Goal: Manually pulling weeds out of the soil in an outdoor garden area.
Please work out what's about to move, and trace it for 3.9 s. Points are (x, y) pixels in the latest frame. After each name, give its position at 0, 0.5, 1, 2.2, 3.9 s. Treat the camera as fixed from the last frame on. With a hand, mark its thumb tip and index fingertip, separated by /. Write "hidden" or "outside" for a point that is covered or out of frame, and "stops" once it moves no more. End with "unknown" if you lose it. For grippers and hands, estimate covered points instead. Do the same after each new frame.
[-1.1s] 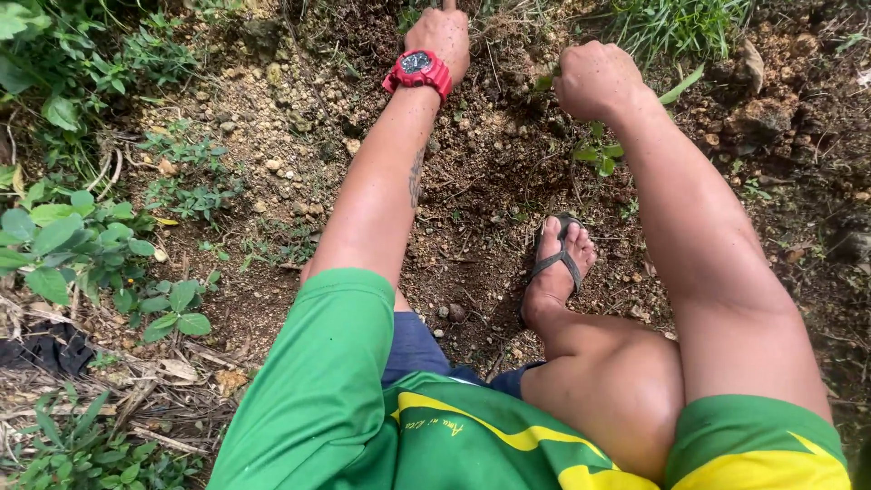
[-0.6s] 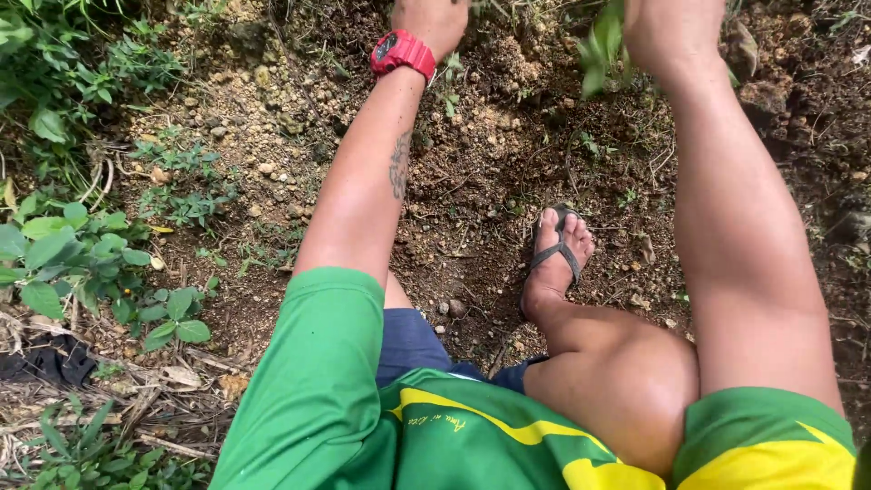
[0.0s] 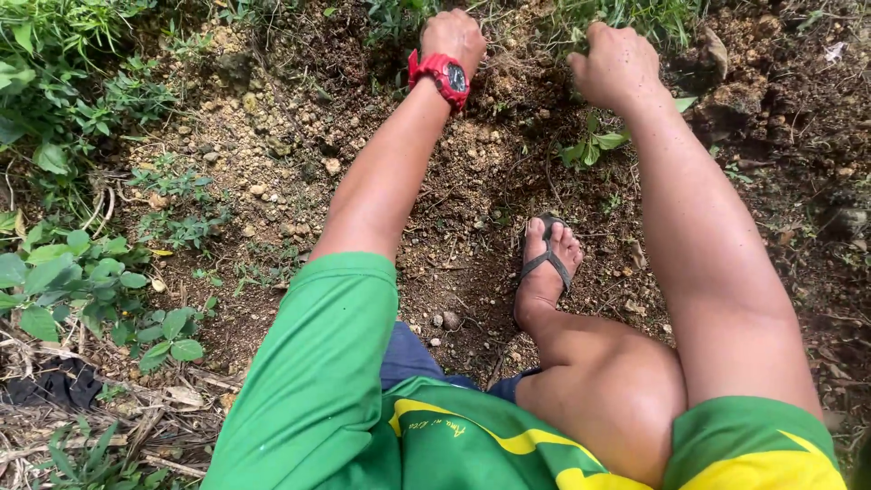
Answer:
bunch of broad-leaved weeds: (599, 125) (598, 122) (575, 118) (548, 119) (494, 109)
small weed clump with brown roots: (406, 20) (413, 41) (419, 120) hidden hidden
left hand: (461, 41)/(452, 28) (435, 66)/(426, 74) (396, 121)/(405, 125) (397, 2)/(383, 5) (275, 41)/(274, 42)
right hand: (575, 57)/(597, 49) (574, 50)/(597, 40) (522, 56)/(544, 39) (507, 71)/(528, 55) (432, 58)/(443, 49)

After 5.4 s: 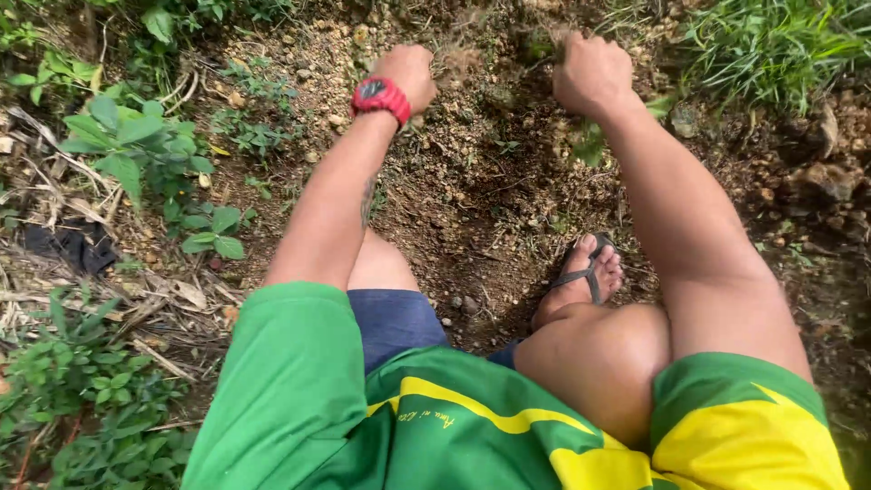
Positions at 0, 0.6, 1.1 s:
small weed clump with brown roots: (446, 61) (522, 30) hidden
left hand: (418, 79)/(421, 75) (503, 22)/(517, 3) unknown
right hand: (567, 51)/(575, 41) (579, 34)/(600, 8) (575, 33)/(591, 30)

